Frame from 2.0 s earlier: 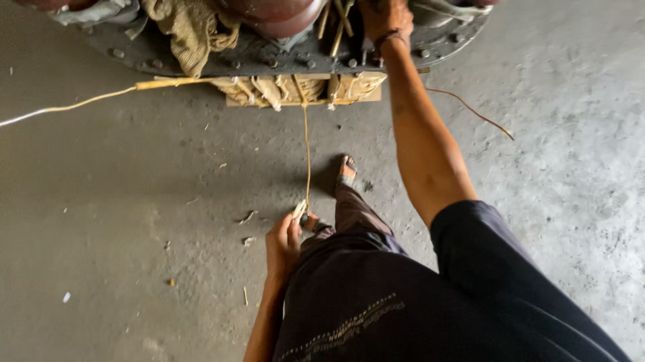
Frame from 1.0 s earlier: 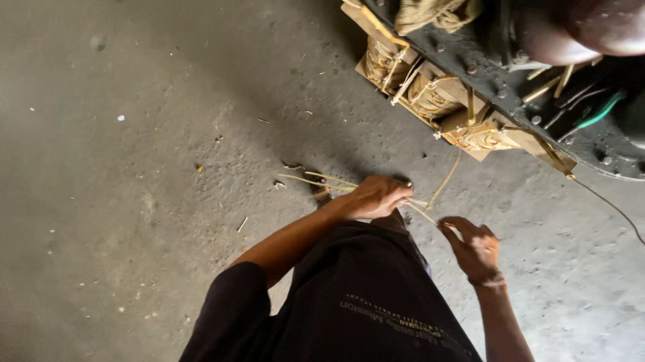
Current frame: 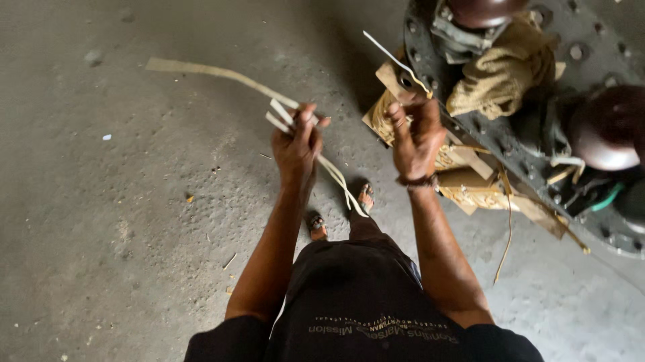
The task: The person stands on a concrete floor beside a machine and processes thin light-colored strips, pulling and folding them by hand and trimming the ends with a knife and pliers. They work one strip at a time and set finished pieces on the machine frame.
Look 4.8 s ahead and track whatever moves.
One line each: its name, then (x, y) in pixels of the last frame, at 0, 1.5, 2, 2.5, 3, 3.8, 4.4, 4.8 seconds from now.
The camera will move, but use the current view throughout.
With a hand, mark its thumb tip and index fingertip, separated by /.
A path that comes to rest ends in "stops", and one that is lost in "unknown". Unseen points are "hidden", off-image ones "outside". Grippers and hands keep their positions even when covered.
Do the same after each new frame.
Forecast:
white insulating sleeve: (227, 74) (288, 12) (310, 51) (326, 69) (348, 62) (371, 53) hidden hidden
thin paper-wrapped lead wire: (398, 62) (398, 100) (401, 106) hidden hidden hidden hidden hidden
left hand: (305, 116)/(311, 111) (384, 67)/(392, 65) (387, 89)/(393, 86) (393, 92)/(397, 80) (380, 69)/(383, 58) (374, 54)/(381, 49) (382, 235)/(383, 232) (387, 256)/(387, 268)
right hand: (388, 109)/(395, 103) (392, 108)/(419, 87) (406, 107)/(417, 98) (404, 106)/(414, 99) (406, 95)/(410, 91) (402, 87)/(406, 74) (391, 226)/(391, 221) (419, 274)/(421, 273)

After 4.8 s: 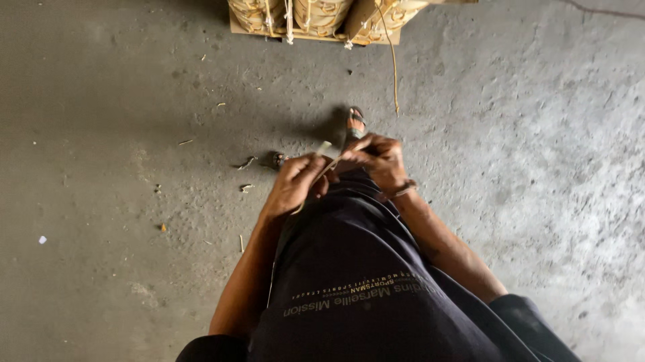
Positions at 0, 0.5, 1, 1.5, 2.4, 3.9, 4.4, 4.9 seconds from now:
white insulating sleeve: (328, 168) (289, 161) (274, 159) (300, 60) hidden (281, 110) (300, 89) (297, 107)
white insulating sleeve: (322, 149) (338, 143) (346, 156) (351, 108) hidden (344, 105) (366, 113) (368, 120)
thin paper-wrapped lead wire: (394, 68) (380, 59) (383, 50) (358, 65) (311, 93) hidden (395, 59) (397, 57)
left hand: (314, 159)/(326, 168) (362, 135)/(366, 123) (334, 132)/(334, 122) (362, 97)/(359, 91) (254, 119)/(250, 108) (368, 73)/(364, 68) (371, 107)/(365, 105) (375, 105)/(369, 104)
right hand: (356, 149)/(358, 146) (368, 128)/(369, 125) (369, 98)/(364, 89) (346, 84)/(341, 74) (371, 50)/(373, 44) (370, 72)/(364, 60) (375, 113)/(366, 89) (374, 106)/(373, 110)

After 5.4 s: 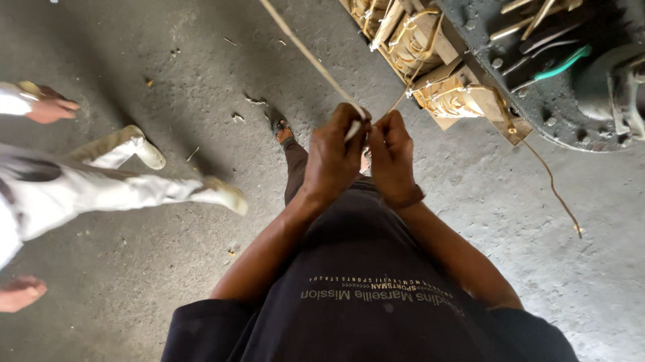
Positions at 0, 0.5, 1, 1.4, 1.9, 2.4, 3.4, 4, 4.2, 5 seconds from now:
white insulating sleeve: (310, 58) (282, 46) (251, 91) (265, 79) (276, 73) (274, 74) (294, 96) (264, 138) (261, 88) (256, 105)
white insulating sleeve: (353, 131) (312, 96) (261, 105) (281, 101) (281, 94) (288, 90) (358, 100) (326, 77) (337, 67) (369, 88)
thin paper-wrapped lead wire: (396, 103) (355, 97) (331, 81) (336, 76) hidden hidden hidden hidden hidden hidden
left hand: (365, 125)/(359, 117) (339, 97)/(337, 96) (293, 80)/(294, 74) (316, 78)/(314, 71) (315, 73)/(314, 69) (324, 72)/(324, 66) (355, 71)/(353, 65) (358, 65)/(362, 57) (364, 61)/(363, 53) (351, 88)/(358, 79)
right hand: (370, 124)/(374, 132) (356, 124)/(363, 101) (337, 80)/(340, 78) (344, 77)/(348, 77) (339, 69)/(343, 68) (348, 67)/(353, 67) (369, 60)/(371, 62) (383, 53)/(386, 47) (381, 50)/(383, 47) (369, 74)/(368, 65)

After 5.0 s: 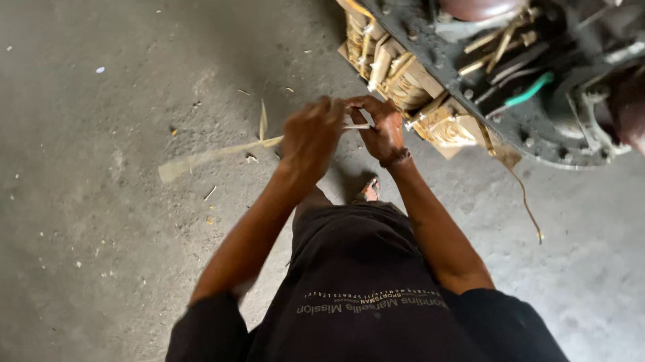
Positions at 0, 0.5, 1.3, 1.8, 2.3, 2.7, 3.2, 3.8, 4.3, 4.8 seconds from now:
white insulating sleeve: (252, 147) (277, 151) (277, 154) (338, 125) (349, 119) (325, 145) (331, 121) (351, 104) (350, 113) (330, 97)
white insulating sleeve: (353, 127) (364, 102) (342, 125) (329, 131) (351, 124) (346, 139) (338, 163) (339, 116) (363, 125) (334, 124)
left hand: (337, 128)/(342, 120) (347, 103)/(346, 101) (344, 121)/(332, 126) (324, 136)/(318, 138) (332, 123)/(328, 129) (322, 171)/(327, 179) (327, 128)/(330, 118) (365, 101)/(364, 86) (364, 110)/(366, 99) (324, 100)/(326, 92)
right hand: (354, 115)/(353, 107) (367, 100)/(365, 93) (368, 100)/(368, 98) (389, 89)/(388, 82) (391, 87)/(387, 86) (381, 101)/(379, 91) (394, 90)/(382, 80) (389, 87)/(373, 94) (407, 91)/(402, 84) (398, 77)/(413, 78)

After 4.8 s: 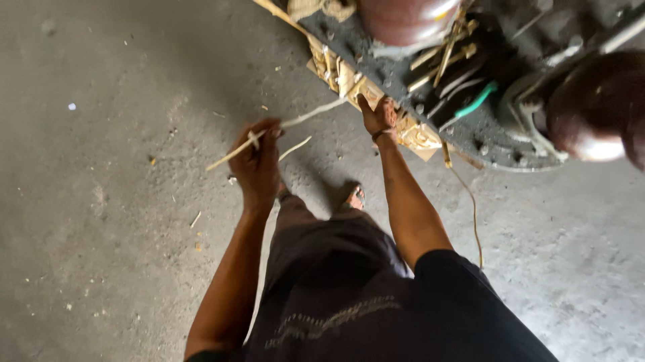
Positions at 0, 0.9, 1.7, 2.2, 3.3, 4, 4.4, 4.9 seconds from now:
white insulating sleeve: (280, 127) (240, 73) (280, 81) (286, 81) (283, 98) (287, 91) hidden hidden
white insulating sleeve: (287, 152) (242, 83) (254, 100) (264, 97) (260, 123) (267, 107) (165, 100) (205, 110)
left hand: (274, 130)/(276, 122) (258, 68)/(261, 65) (274, 81)/(278, 68) (280, 81)/(283, 70) (273, 94)/(271, 101) (279, 91)/(272, 96) (198, 81)/(207, 76) (323, 86)/(326, 76)
right hand: (358, 91)/(373, 90) (318, 96)/(318, 85) (315, 61)/(314, 84) (312, 62)/(304, 78) (284, 91)/(291, 92) (298, 89)/(297, 88) (350, 80)/(351, 82) (351, 76)/(350, 76)

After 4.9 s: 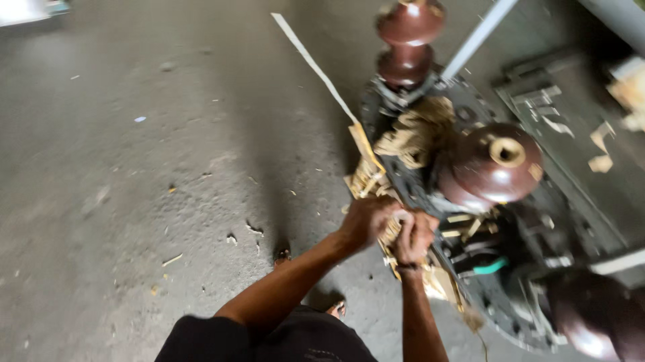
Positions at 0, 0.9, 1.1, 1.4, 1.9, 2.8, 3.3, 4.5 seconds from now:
white insulating sleeve: (320, 194) (355, 225) (336, 235) (360, 268) (399, 324) (432, 332) (425, 346) hidden
thin brown lead wire: (492, 357) (492, 357) (492, 357) (492, 357) (496, 354) outside outside hidden
left hand: (391, 213)/(397, 208) (381, 221)/(383, 220) (351, 208)/(358, 211) (326, 289)/(337, 290) (420, 342)/(428, 337) (437, 353)/(444, 349) (422, 361)/(427, 354) (437, 296)/(437, 287)
right hand: (410, 215)/(407, 214) (400, 223)/(393, 223) (389, 230)/(403, 227) (342, 305)/(353, 300) (467, 355)/(477, 358) (432, 342)/(438, 337) (412, 352)/(417, 344) (470, 309)/(452, 316)

